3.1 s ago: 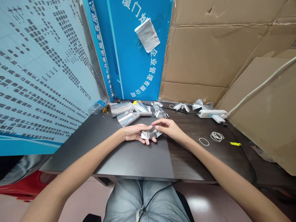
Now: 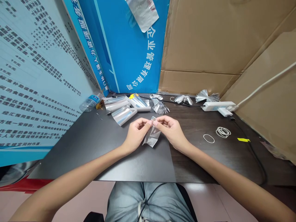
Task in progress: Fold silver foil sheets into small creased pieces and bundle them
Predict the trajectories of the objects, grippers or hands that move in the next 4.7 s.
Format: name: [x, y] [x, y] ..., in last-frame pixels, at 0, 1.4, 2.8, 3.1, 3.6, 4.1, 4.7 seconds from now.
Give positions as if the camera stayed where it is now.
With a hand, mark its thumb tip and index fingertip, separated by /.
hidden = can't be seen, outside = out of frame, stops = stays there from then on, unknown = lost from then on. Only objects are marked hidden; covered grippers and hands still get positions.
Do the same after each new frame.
creased silver foil sheet: [152, 134] [154, 134] [156, 129] [158, 127] [167, 116] [158, 126] [160, 123]
left hand: [154, 122]/[152, 126] [155, 124]/[154, 125] [156, 126]/[151, 134] [156, 130]/[156, 133] [151, 121]/[154, 124] [157, 127]/[154, 132] [156, 130]/[155, 132]
right hand: [154, 123]/[154, 123] [155, 122]/[157, 125] [161, 116]/[166, 120] [163, 115]/[167, 120] [177, 105]/[181, 109] [163, 115]/[167, 119] [165, 114]/[168, 116]

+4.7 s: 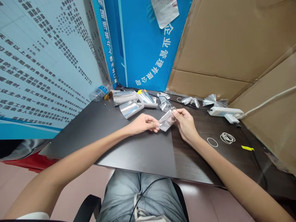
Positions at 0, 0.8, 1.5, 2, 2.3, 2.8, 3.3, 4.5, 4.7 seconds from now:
creased silver foil sheet: [167, 120] [166, 121] [170, 135] [170, 112] [170, 109] [167, 109] [165, 108] [163, 106] [164, 106]
left hand: [162, 126]/[160, 128] [159, 123]/[158, 127] [163, 125]/[162, 126] [159, 118]/[157, 118] [160, 119]/[158, 119] stops
right hand: [173, 111]/[175, 115] [175, 111]/[178, 115] [162, 127]/[166, 122] [162, 123]/[161, 127] [162, 123]/[158, 123] [161, 122]/[159, 121] [160, 119]/[162, 119] [161, 118]/[164, 116] [161, 118]/[164, 116]

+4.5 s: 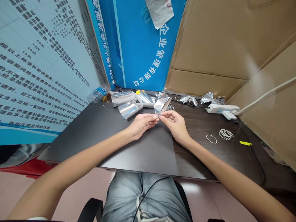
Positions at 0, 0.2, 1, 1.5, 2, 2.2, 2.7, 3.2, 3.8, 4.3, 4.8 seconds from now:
creased silver foil sheet: [162, 105] [162, 105] [162, 105] [160, 103] [158, 106] [157, 110] [155, 119] [162, 129] [163, 130] stops
left hand: [158, 117]/[158, 117] [159, 116]/[159, 117] [160, 119]/[158, 119] [160, 117]/[158, 119] [161, 119]/[158, 120] [155, 109]/[155, 112] [156, 110]/[155, 114] [162, 118]/[161, 120] [158, 115]/[158, 123] [163, 121]/[159, 123] [163, 120]/[161, 121]
right hand: [160, 117]/[163, 115] [160, 117]/[163, 115] [160, 118]/[162, 116] [160, 118]/[164, 114] [160, 118]/[160, 119] [159, 121]/[162, 123] [162, 121]/[159, 118] [163, 116]/[163, 119] [164, 115]/[165, 122] [163, 118]/[164, 125] [162, 119]/[162, 125]

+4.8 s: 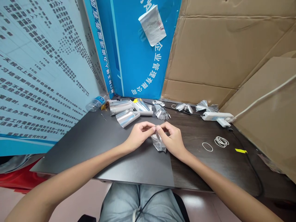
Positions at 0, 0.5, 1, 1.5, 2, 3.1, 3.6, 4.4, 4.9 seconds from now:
creased silver foil sheet: [158, 141] [158, 139] [158, 138] [158, 141] [157, 141] [153, 128] [152, 143] [162, 163] [159, 160]
left hand: [158, 129]/[157, 130] [158, 129]/[156, 131] [157, 129]/[156, 131] [158, 129]/[156, 132] [157, 129]/[155, 132] [148, 118]/[146, 123] [150, 122]/[152, 128] [154, 150]/[161, 152] [157, 150]/[160, 150]
right hand: [158, 128]/[158, 133] [156, 126]/[157, 129] [157, 126]/[156, 130] [157, 127]/[156, 128] [157, 127]/[159, 130] [162, 124]/[157, 126] [159, 136]/[159, 137] [168, 141]/[163, 143] [164, 148]/[160, 148]

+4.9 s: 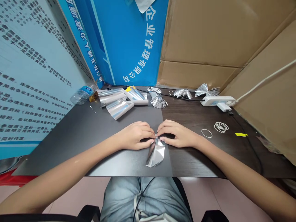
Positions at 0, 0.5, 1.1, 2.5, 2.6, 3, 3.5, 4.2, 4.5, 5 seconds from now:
left hand: [153, 142]/[157, 141] [154, 143]/[155, 139] [154, 143]/[157, 139] [146, 161]/[157, 140] [146, 161]/[157, 139] [150, 160]/[157, 139] [154, 160]/[156, 138] [153, 163]/[157, 139] [153, 163]/[156, 138] [152, 167]/[156, 138]
right hand: [162, 139]/[157, 139] [163, 142]/[155, 141] [165, 146]/[157, 144] [165, 146]/[157, 144] [165, 146]/[157, 144] [162, 143]/[157, 143] [160, 172]/[154, 139] [156, 160]/[154, 141] [156, 160]/[153, 141] [160, 160]/[150, 163]

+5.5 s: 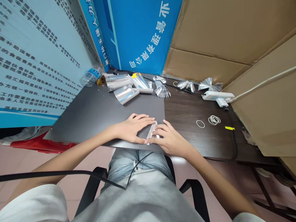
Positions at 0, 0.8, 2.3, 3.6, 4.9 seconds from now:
creased silver foil sheet: [152, 132] [152, 132] [152, 132] [159, 110] [156, 115]
left hand: [149, 143]/[157, 122] [149, 145]/[154, 115] [149, 145]/[151, 111] [159, 104]/[154, 106] [155, 103]/[153, 105]
right hand: [159, 140]/[148, 142] [157, 142]/[148, 138] [157, 122]/[156, 124] [161, 98]/[157, 102] [155, 103]/[154, 107]

